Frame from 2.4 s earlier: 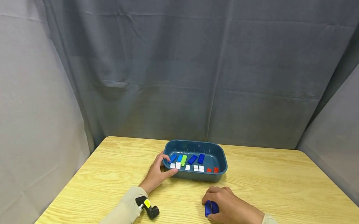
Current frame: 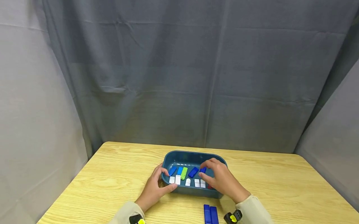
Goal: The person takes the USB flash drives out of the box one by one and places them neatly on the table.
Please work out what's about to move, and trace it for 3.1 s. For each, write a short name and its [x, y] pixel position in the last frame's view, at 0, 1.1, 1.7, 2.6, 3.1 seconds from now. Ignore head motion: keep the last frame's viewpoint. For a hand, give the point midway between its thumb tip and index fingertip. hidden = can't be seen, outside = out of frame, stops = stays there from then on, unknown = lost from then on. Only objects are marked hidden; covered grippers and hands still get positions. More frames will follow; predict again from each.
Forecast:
left hand: [177, 178] [176, 166] [175, 166] unknown

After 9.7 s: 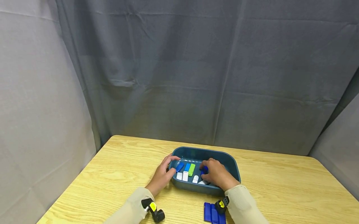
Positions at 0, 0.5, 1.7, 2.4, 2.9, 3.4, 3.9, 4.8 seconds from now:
dark blue USB flash drive: [204, 170] [203, 167] [195, 183] [199, 203] [199, 209] stops
right hand: [205, 171] [204, 166] [196, 182] [199, 203] [199, 209] [200, 211] [200, 213] [197, 202]

